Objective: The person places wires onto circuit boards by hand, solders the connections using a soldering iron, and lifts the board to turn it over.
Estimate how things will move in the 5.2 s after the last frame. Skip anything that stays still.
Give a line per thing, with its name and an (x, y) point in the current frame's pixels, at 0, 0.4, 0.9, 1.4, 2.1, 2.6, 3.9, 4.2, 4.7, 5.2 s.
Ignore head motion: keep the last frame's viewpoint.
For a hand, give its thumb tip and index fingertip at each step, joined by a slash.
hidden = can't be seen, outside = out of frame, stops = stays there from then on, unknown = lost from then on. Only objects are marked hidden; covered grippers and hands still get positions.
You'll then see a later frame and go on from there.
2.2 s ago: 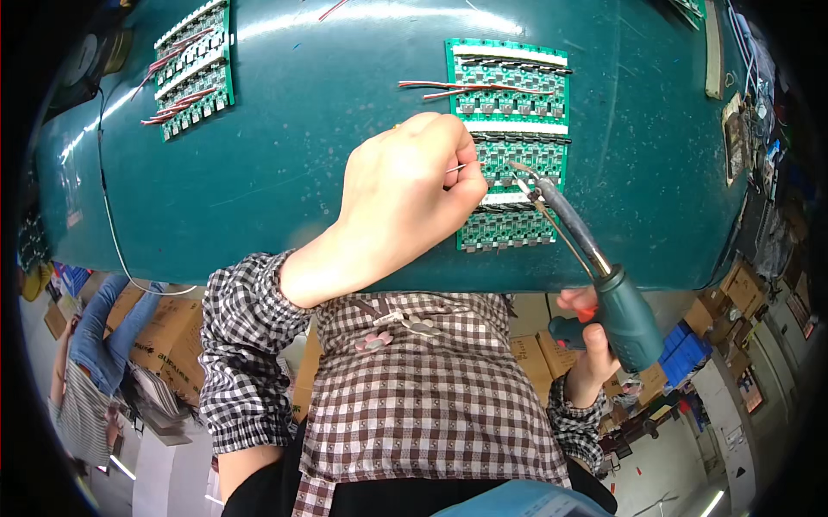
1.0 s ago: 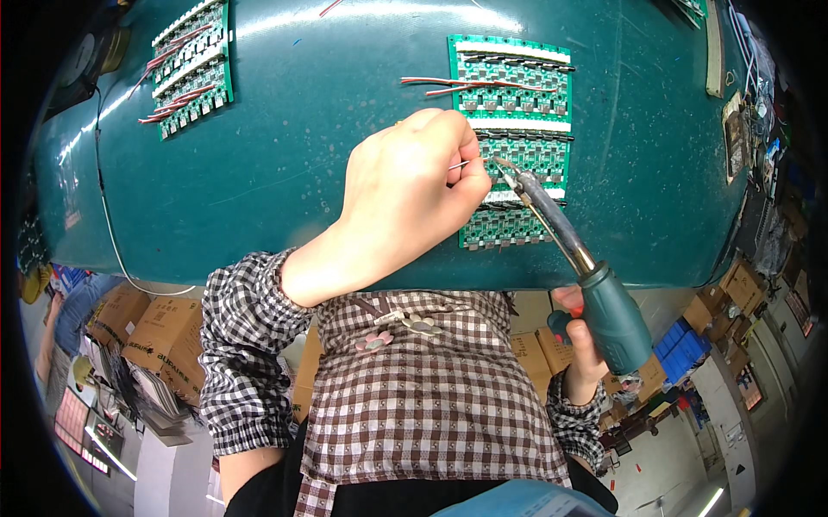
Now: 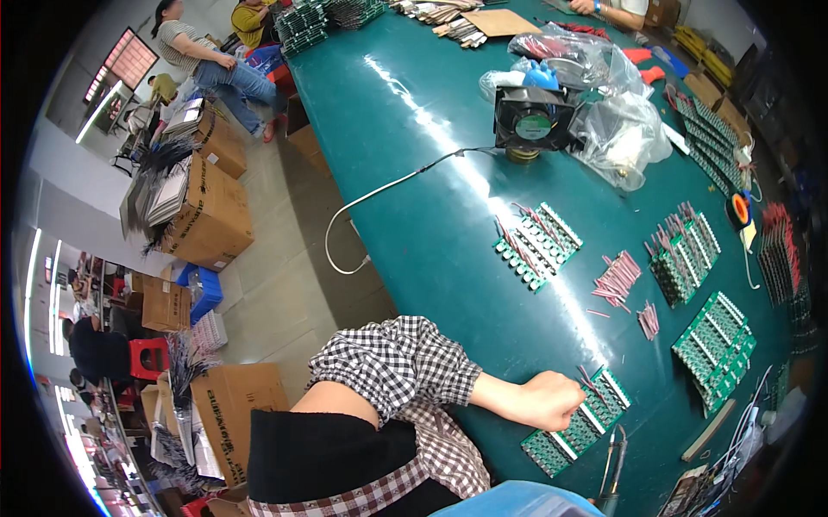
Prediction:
teal soldering gun: (612, 498) (609, 498) outside (614, 509) (630, 498) (639, 492) outside outside outside outside
right hand: (581, 515)/(580, 505) (580, 515)/(580, 502) outside/(566, 512) outside/(592, 506) outside/(623, 503) outside/(611, 503) outside/(573, 515) outside/(571, 516) outside/(557, 512) outside/(551, 509)

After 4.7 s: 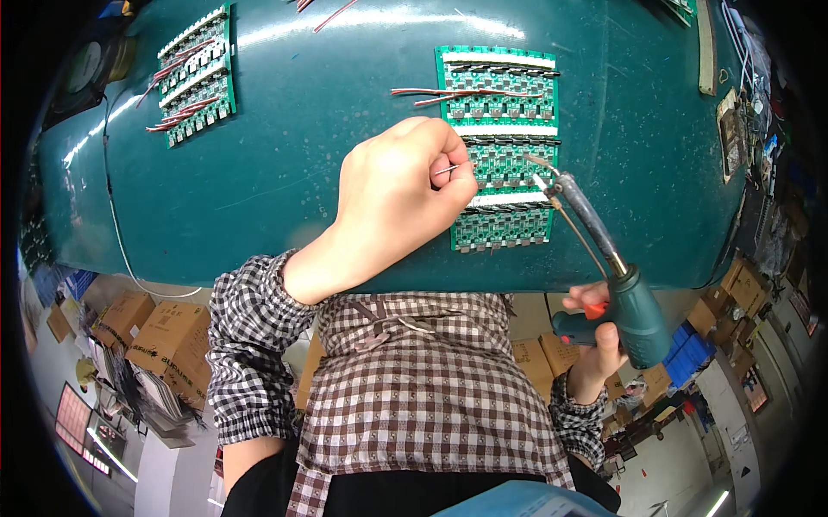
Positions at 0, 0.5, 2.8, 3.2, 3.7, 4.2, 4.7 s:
teal soldering gun: (627, 292) (607, 293) (590, 288) stops
right hand: (606, 332)/(597, 285) (573, 334)/(588, 276) (550, 322)/(563, 286) (552, 326)/(571, 285) (552, 326)/(568, 285) (550, 325)/(565, 288) (545, 324)/(561, 289)

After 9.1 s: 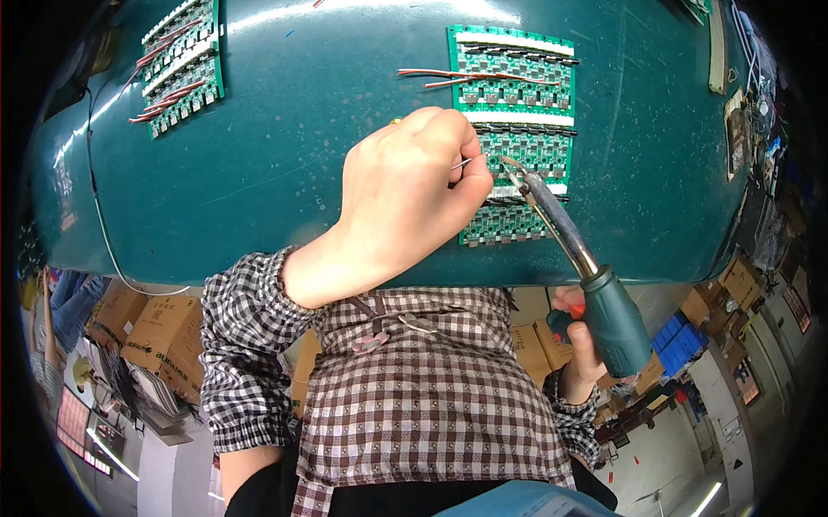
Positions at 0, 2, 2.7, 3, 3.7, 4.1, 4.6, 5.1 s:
teal soldering gun: (603, 291) (599, 287) (613, 289) (650, 267) (662, 244) (665, 238) (667, 193) (650, 132)
short red and white wire: (318, 3) (318, 3) (318, 3) (318, 3) outside outside hidden hidden
left hand: (467, 161)/(463, 156) (470, 162)/(461, 158) (466, 158)/(463, 156) (460, 159)/(458, 155) (324, 10)/(301, 9) (326, 10)/(311, 2) (372, 42)/(363, 33) (378, 29)/(366, 23)
right hand: (560, 326)/(573, 286) (555, 323)/(564, 292) (573, 323)/(579, 288) (643, 300)/(624, 258) (663, 270)/(641, 238) (663, 257)/(643, 231) (659, 226)/(639, 214) (661, 220)/(638, 212)

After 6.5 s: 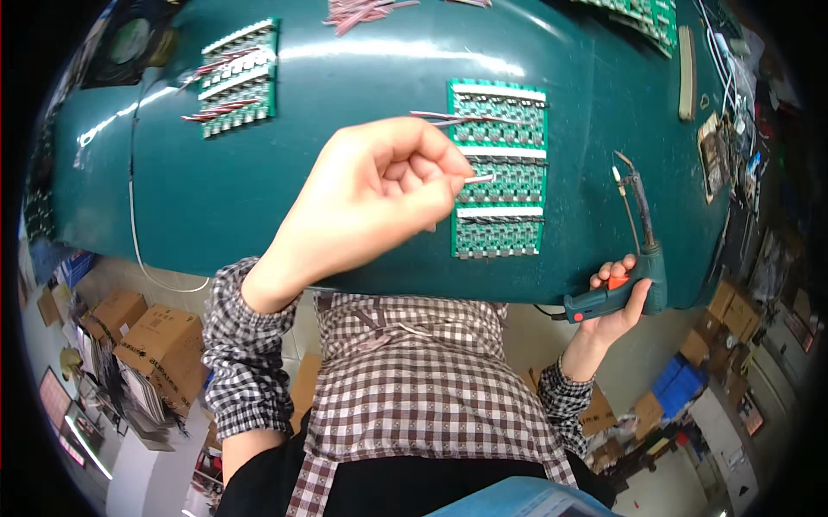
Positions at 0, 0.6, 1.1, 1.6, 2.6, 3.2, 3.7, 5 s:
teal soldering gun: (649, 265) (652, 281) (623, 284) (604, 297) (599, 297) (594, 298) (590, 296) (587, 295)
short red and white wire: (476, 180) (455, 189) (465, 187) (467, 187) (468, 188) (469, 187) hidden hidden
left hand: (455, 176)/(457, 172) (466, 185)/(468, 177) (468, 185)/(471, 178) stops
right hand: (649, 283)/(627, 261) (645, 317)/(625, 275) (608, 316)/(592, 283) (582, 331)/(577, 293) (575, 331)/(576, 294) (559, 333)/(578, 292) (553, 329)/(569, 294) (548, 327)/(564, 297)

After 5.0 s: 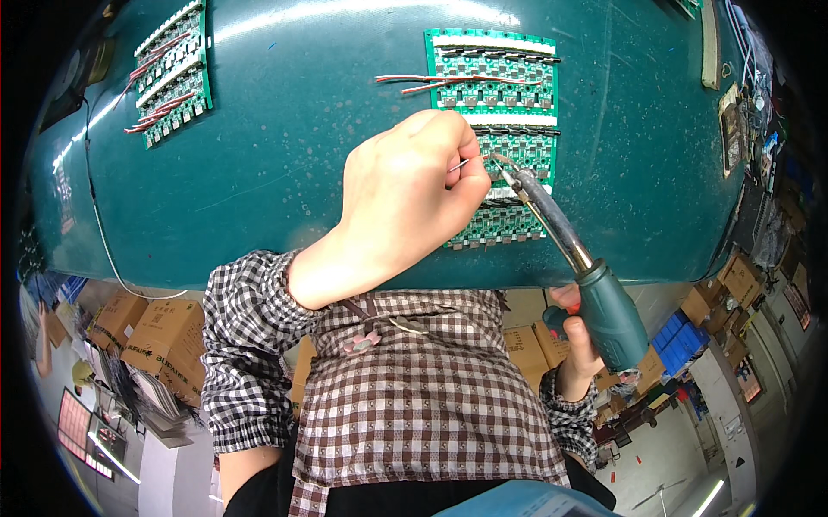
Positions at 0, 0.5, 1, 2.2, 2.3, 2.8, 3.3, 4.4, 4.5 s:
teal soldering gun: (599, 284) (598, 285) (601, 288) (598, 287) (598, 287) (599, 286) (613, 284) stops
right hand: (556, 321)/(572, 283) (553, 320)/(571, 281) (558, 324)/(577, 283) (555, 323)/(572, 285) (553, 323)/(570, 285) (555, 323)/(576, 280) (579, 309)/(582, 284) (597, 311)/(599, 273) (592, 317)/(594, 274)

